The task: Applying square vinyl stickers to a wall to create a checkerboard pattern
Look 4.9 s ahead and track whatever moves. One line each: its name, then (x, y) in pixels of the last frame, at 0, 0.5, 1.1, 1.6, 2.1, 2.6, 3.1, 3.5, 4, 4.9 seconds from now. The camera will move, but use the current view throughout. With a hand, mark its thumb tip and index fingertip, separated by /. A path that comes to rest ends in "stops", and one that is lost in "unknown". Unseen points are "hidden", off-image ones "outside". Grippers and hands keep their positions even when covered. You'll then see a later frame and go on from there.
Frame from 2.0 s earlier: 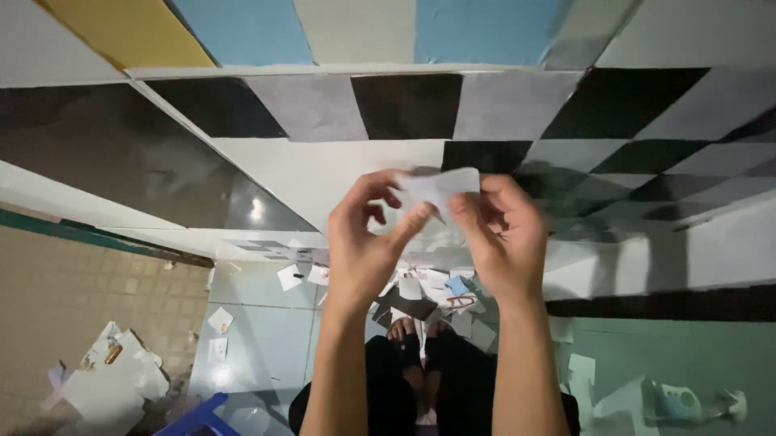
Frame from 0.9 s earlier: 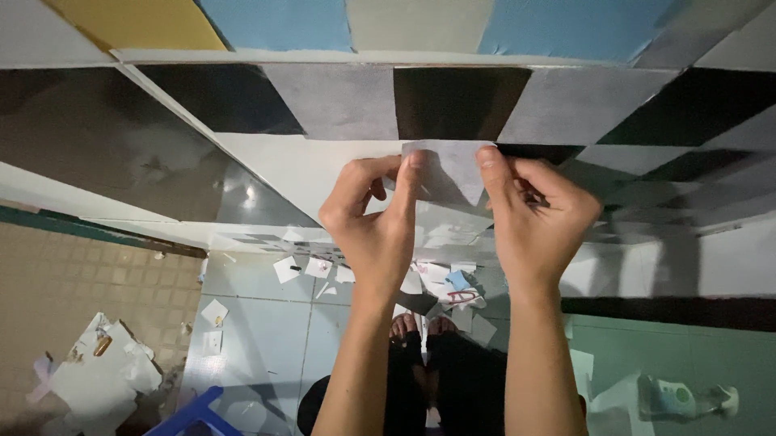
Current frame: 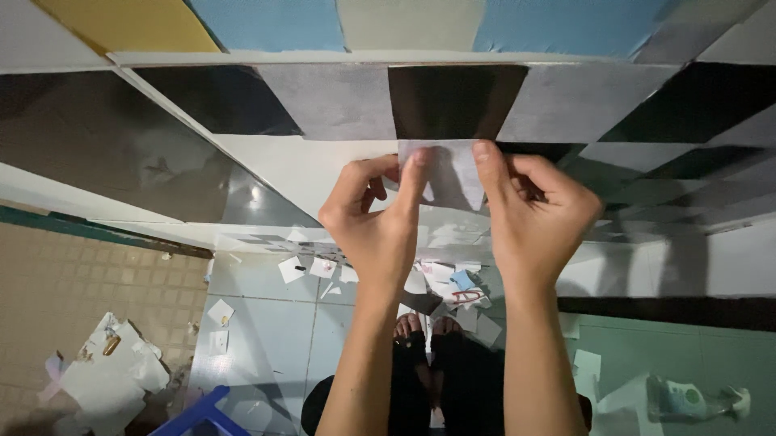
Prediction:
light gray square vinyl sticker: (441, 173) (448, 173) (449, 169) (448, 157) stops
clear transfer film: hidden hidden hidden (445, 201) (408, 213) hidden hidden hidden hidden hidden
left hand: (422, 148)/(409, 165) (430, 143)/(410, 169) (435, 155)/(407, 177) (422, 166)/(403, 186) (382, 192)/(372, 208) (283, 244)/(290, 243) (273, 240)/(266, 253) (274, 240)/(268, 251) (274, 237)/(266, 234) (273, 239)/(266, 236)
right hand: (482, 146)/(489, 167) (481, 150)/(486, 173) (474, 165)/(486, 185) (475, 180)/(491, 198) (443, 197)/(434, 183) (519, 178)/(503, 138) (522, 170)/(509, 154) (530, 167)/(519, 151) (531, 168)/(516, 154) (527, 167)/(512, 154)

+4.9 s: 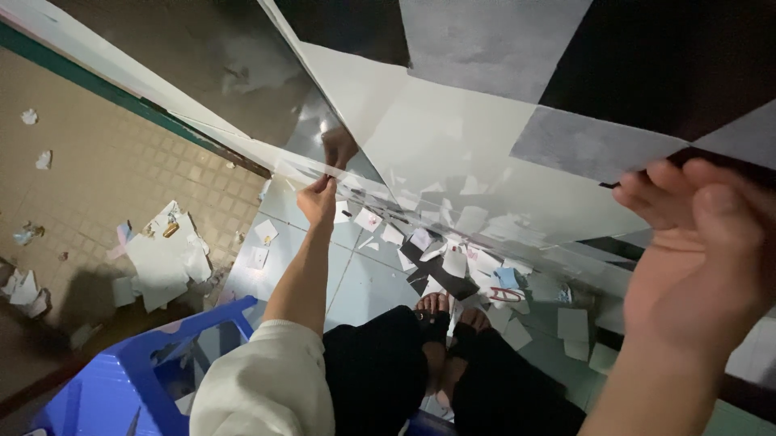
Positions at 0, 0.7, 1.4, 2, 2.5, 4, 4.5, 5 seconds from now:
left hand: (333, 179)/(327, 174) (332, 184)/(338, 181) (336, 178)/(335, 180) (336, 178)/(335, 180) (336, 179)/(334, 179) (337, 177)/(333, 178) (335, 182)/(328, 196) (335, 182)/(337, 183)

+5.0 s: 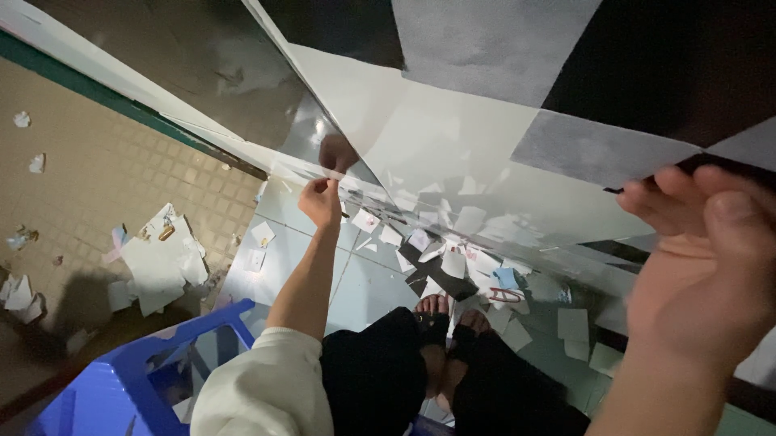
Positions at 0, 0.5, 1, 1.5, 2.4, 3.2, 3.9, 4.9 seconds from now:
left hand: (331, 182)/(334, 183) (329, 182)/(329, 189) (327, 184)/(325, 184) (326, 181)/(330, 181) (324, 188)/(321, 188) (318, 196)/(315, 197) (327, 176)/(327, 179) (325, 204)/(330, 207)
right hand: (720, 203)/(700, 171) (721, 206)/(699, 175) (719, 204)/(698, 173) (719, 204)/(698, 175) (714, 208)/(696, 176) (705, 198)/(688, 167) (706, 199)/(690, 168) (694, 201)/(680, 172)

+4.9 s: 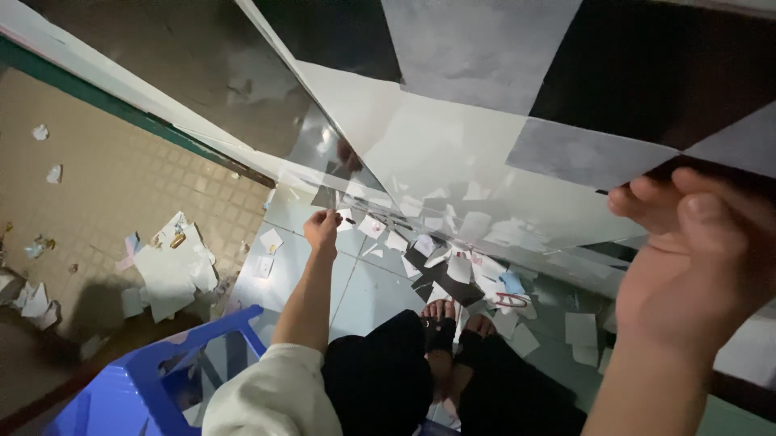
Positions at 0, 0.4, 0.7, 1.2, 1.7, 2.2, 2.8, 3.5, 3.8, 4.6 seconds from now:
black square vinyl sticker: (325, 197) (331, 203) (337, 227) (443, 254) (508, 271) (484, 240) (480, 200) (482, 181) (485, 178) (491, 174)
left hand: (332, 211)/(337, 215) (336, 214)/(339, 218) (327, 230)/(329, 233) (477, 274)/(448, 200) (501, 254)/(481, 248) (480, 212)/(461, 202) (458, 162)/(435, 183) (458, 141)/(441, 162) (461, 137)/(448, 155) (462, 133)/(450, 147)
right hand: (689, 206)/(676, 178) (688, 203)/(673, 176) (684, 224)/(664, 204) (476, 280)/(477, 277) (582, 248)/(593, 236) (544, 218)/(560, 207) (545, 195)/(551, 187) (552, 162)/(550, 171) (554, 156)/(553, 170) (556, 150)/(557, 161)

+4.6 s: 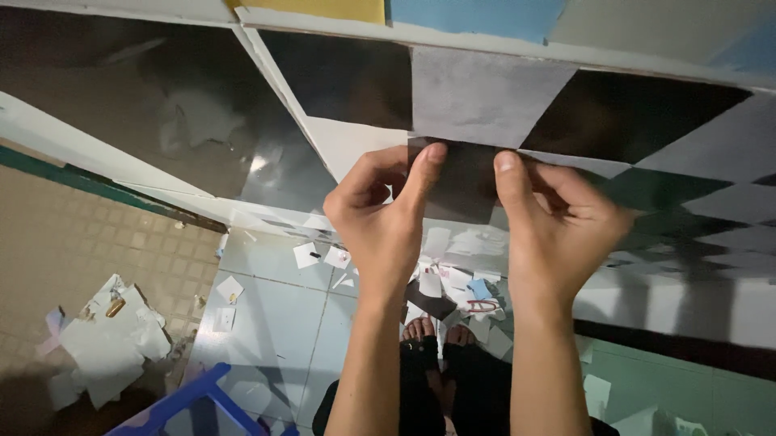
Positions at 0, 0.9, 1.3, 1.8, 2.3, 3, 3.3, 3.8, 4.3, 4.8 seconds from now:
black square vinyl sticker: (461, 180) (460, 174) (460, 175) (458, 176) (461, 174) (458, 170) (462, 170) (454, 161) (451, 159) (459, 145)
left hand: (435, 149)/(425, 162) (446, 141)/(427, 160) (445, 146)/(422, 166) (442, 148)/(420, 172) (446, 141)/(425, 166) (445, 137)/(419, 164) (444, 135)/(418, 169) (433, 154)/(414, 179) (425, 165)/(406, 181) (413, 166)/(400, 183)
right hand: (508, 155)/(509, 164) (490, 152)/(504, 162) (495, 156)/(506, 169) (495, 156)/(509, 167) (504, 147)/(509, 163) (489, 139)/(504, 166) (497, 140)/(509, 179) (487, 167)/(494, 175) (480, 177)/(496, 186) (493, 196)/(503, 203)

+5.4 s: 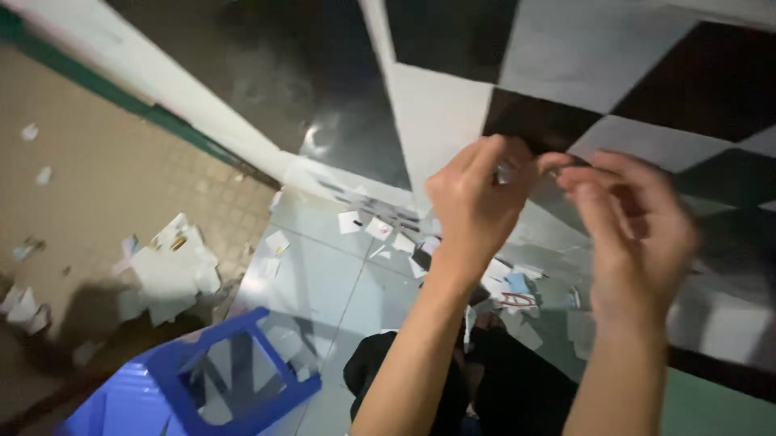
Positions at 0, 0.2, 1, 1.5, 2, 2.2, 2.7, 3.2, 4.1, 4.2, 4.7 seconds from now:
clear transfer film: (543, 179) (498, 178) (328, 174) (326, 171) hidden hidden hidden hidden hidden hidden hidden
left hand: (560, 148)/(519, 171) (504, 159)/(478, 161) (331, 179)/(325, 185) (327, 176)/(322, 179) (322, 179)/(314, 187) (323, 179)/(313, 184) (324, 173)/(323, 170) (326, 173)/(320, 169) (322, 173)/(324, 175) stops
right hand: (584, 186)/(595, 157) (616, 178)/(624, 151) (612, 174)/(622, 168) (629, 192)/(627, 180) (631, 187)/(625, 179) (632, 195)/(637, 174) (621, 182)/(615, 182) (637, 188)/(630, 176) (631, 185)/(623, 175) (629, 182)/(616, 176) (631, 187)/(625, 184)

